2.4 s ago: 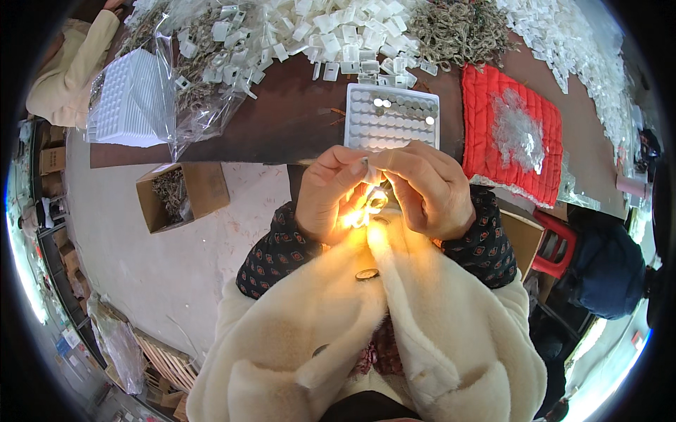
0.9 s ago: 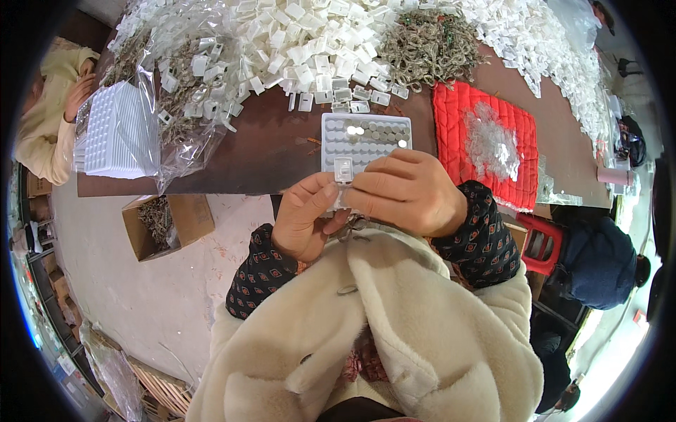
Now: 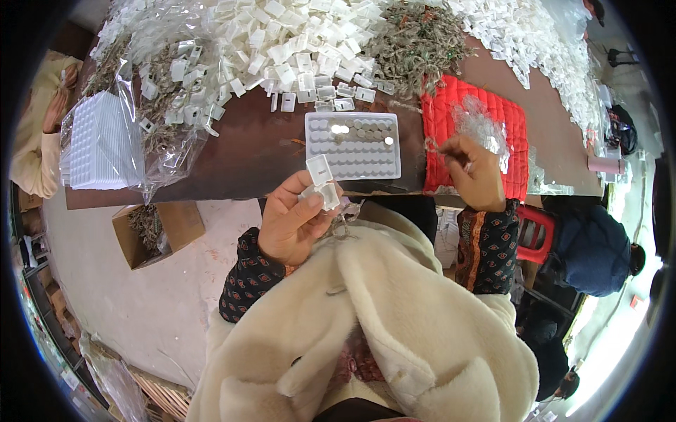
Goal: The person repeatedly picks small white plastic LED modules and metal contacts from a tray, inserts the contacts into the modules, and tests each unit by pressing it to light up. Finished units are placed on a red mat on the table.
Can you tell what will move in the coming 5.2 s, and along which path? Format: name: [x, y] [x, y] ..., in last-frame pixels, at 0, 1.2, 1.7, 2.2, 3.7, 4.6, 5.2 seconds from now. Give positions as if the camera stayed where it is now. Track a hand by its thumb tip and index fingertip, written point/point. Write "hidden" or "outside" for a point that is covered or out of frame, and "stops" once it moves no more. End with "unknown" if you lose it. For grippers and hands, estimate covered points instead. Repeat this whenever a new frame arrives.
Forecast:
white hinged battery case: [323, 183] [324, 184] [325, 183] [324, 180] [314, 208] [297, 209] [299, 196]
coiled LED wire with circuit board: hidden [439, 120] [449, 117] [428, 114] [337, 214] [332, 212] [320, 209]
left hand: [313, 197]/[324, 179] [317, 200]/[326, 182] [315, 197]/[325, 182] [316, 195]/[323, 178] [323, 237]/[310, 205] [310, 233]/[292, 202] [312, 213]/[292, 193]
right hand: [449, 155]/[442, 146] [449, 97]/[451, 83] [454, 93]/[453, 82] [429, 116]/[428, 105] [362, 217]/[345, 202] [349, 203]/[335, 193] [336, 207]/[327, 196]

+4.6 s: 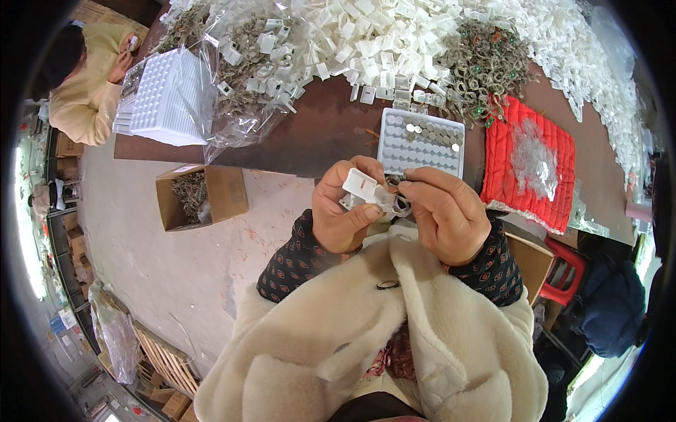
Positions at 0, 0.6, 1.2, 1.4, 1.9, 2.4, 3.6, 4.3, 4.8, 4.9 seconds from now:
white hinged battery case: [369, 191] [370, 181] [361, 162] [358, 161] [356, 166] [350, 165] [358, 166] [388, 166] [393, 165] [394, 164]
white battery case with light string: [348, 202] [344, 196] [344, 193] [344, 193] [342, 197] [337, 197] [341, 184] [362, 181] stops
coiled LED wire with circuit board: [400, 200] [390, 195] [388, 188] [384, 189] [385, 186] [378, 188] [374, 209] [387, 215] [392, 211] [392, 211]
left hand: [378, 215]/[363, 185] [379, 200]/[364, 177] [371, 188]/[353, 172] [369, 186]/[349, 174] [367, 186]/[346, 179] [358, 181]/[338, 176] [348, 181]/[345, 172] [374, 179]/[373, 166] [382, 181]/[380, 167] [382, 181]/[380, 167]
right hand: [416, 195]/[407, 182] [404, 197]/[399, 184] [391, 195]/[387, 177] [390, 191]/[392, 175] [388, 193]/[397, 178] [381, 192]/[391, 171] [456, 155]/[456, 142] [445, 152]/[444, 139] [415, 190]/[410, 168] [415, 191]/[409, 168]

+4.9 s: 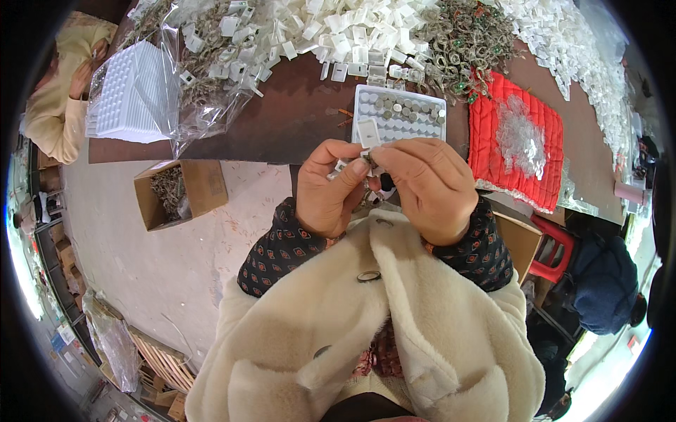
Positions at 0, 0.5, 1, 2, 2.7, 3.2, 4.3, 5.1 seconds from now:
white hinged battery case: [370, 145] [358, 136] [357, 138] [353, 146] [354, 157] [334, 152] [380, 178] [372, 179]
coiled LED wire with circuit board: [370, 195] [366, 191] [361, 192] [361, 196] [364, 214] [352, 209] [380, 211] [369, 205]
left hand: [358, 164]/[355, 149] [350, 152]/[350, 144] [342, 150]/[346, 144] [338, 155]/[340, 154] [332, 154]/[346, 151] [318, 154]/[325, 156] [363, 175]/[366, 168] [362, 180]/[362, 168]
right hand: [394, 174]/[386, 149] [386, 167]/[373, 140] [392, 131]/[389, 118] [375, 142]/[371, 122] [370, 166]/[361, 159] [368, 178]/[356, 157] [411, 180]/[396, 156] [396, 193]/[380, 167]

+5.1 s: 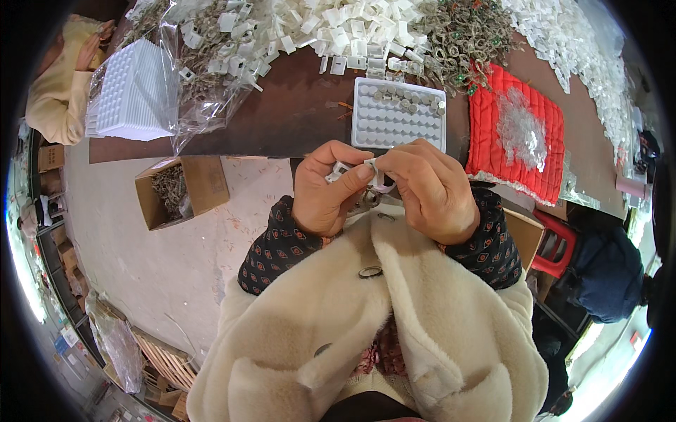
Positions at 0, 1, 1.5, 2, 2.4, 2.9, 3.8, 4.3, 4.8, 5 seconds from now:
white hinged battery case: [373, 171] [289, 138] [341, 162] [345, 168] [348, 174] [320, 132] hidden hidden hidden hidden
white battery case with light string: [337, 172] [291, 174] [315, 166] [318, 177] [320, 186] [305, 152] hidden hidden hidden hidden
coiled LED wire with circuit board: [371, 197] [341, 177] [392, 171] [369, 229] [368, 226] [349, 163] hidden hidden hidden hidden
coiled LED wire with green circuit board: hidden hidden hidden hidden hidden hidden [415, 61] [416, 135] [391, 149] [380, 139]
left hand: [363, 171]/[363, 160] [267, 141]/[284, 126] [342, 159]/[347, 147] [346, 170]/[353, 161] [347, 174]/[356, 157] [331, 131]/[334, 120] [339, 137]/[338, 125] [376, 136]/[379, 121] [365, 135]/[373, 135] [361, 132]/[368, 133]
right hand: [397, 184]/[381, 157] [368, 204]/[364, 176] [406, 184]/[405, 187] [392, 220]/[391, 211] [394, 215]/[395, 211] [383, 173]/[389, 139] [419, 62]/[409, 53] [409, 137]/[393, 109] [403, 152]/[404, 124] [418, 88]/[408, 73]

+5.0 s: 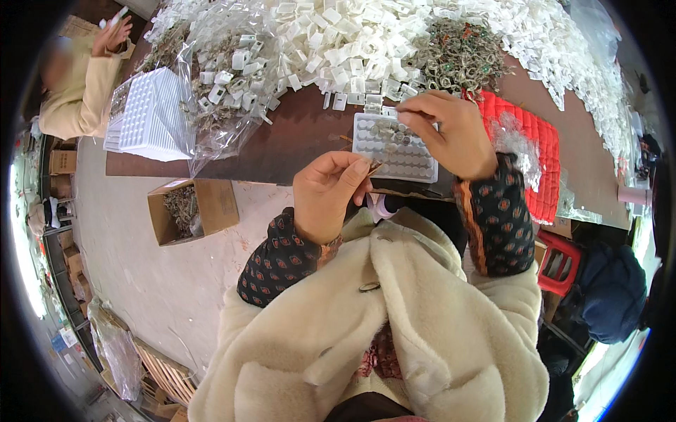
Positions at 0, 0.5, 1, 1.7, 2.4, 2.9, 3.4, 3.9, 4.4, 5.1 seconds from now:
coiled LED wire with green circuit board: [375, 169] [365, 173] [387, 191] [412, 184] [379, 185] [372, 180] [359, 185] [374, 202] [370, 195] [362, 189]
white hinged battery case: [374, 103] [374, 103] [375, 102] [388, 118] [357, 166] [356, 166] [344, 165] [340, 166] [328, 161] [332, 167]
left hand: [358, 163]/[365, 164] [349, 159]/[359, 163] [357, 104]/[366, 106] [366, 145]/[370, 135] [366, 188]/[366, 154] [359, 188]/[357, 169] [353, 191]/[340, 175] [348, 190]/[333, 178] [336, 182]/[319, 172] [343, 185]/[322, 176]
right hand: [409, 121]/[400, 108] [383, 180]/[371, 163] [401, 199]/[394, 181] [419, 191]/[412, 173] [392, 188]/[383, 175] [382, 185]/[379, 175] [371, 200]/[367, 183] [366, 204]/[361, 170] [368, 200]/[362, 177] [363, 196]/[371, 177]

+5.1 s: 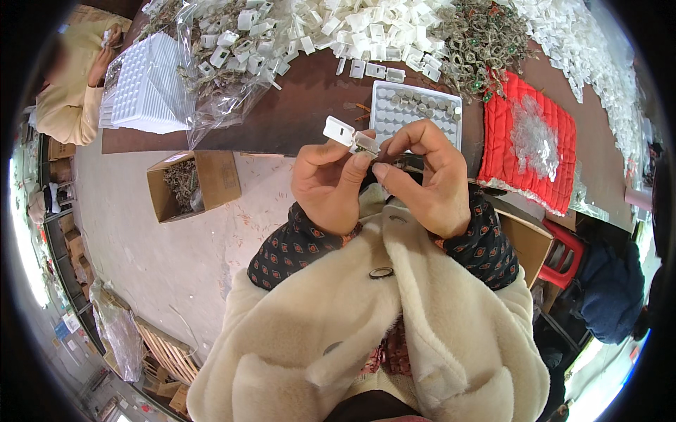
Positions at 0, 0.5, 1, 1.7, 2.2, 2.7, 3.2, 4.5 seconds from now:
coiled LED wire with green circuit board: [382, 164] [390, 170] [392, 181] [378, 181] [381, 191] [384, 184] stops
white hinged battery case: [351, 137] [348, 139] [357, 136] [354, 132] [367, 147] [369, 138] [377, 138] [374, 134]
left hand: [360, 158]/[338, 147] [359, 162]/[336, 151] [352, 160]/[342, 148] [350, 155]/[336, 141] [359, 166]/[354, 154] [356, 155]/[355, 142] [365, 155]/[365, 143] [361, 150]/[361, 138]
right hand: [382, 171]/[393, 150] [385, 171]/[394, 149] [384, 159]/[399, 141] [383, 170]/[380, 148] [423, 144]/[421, 126] [422, 120]/[420, 104] [404, 160]/[395, 139] [399, 142]/[403, 127]

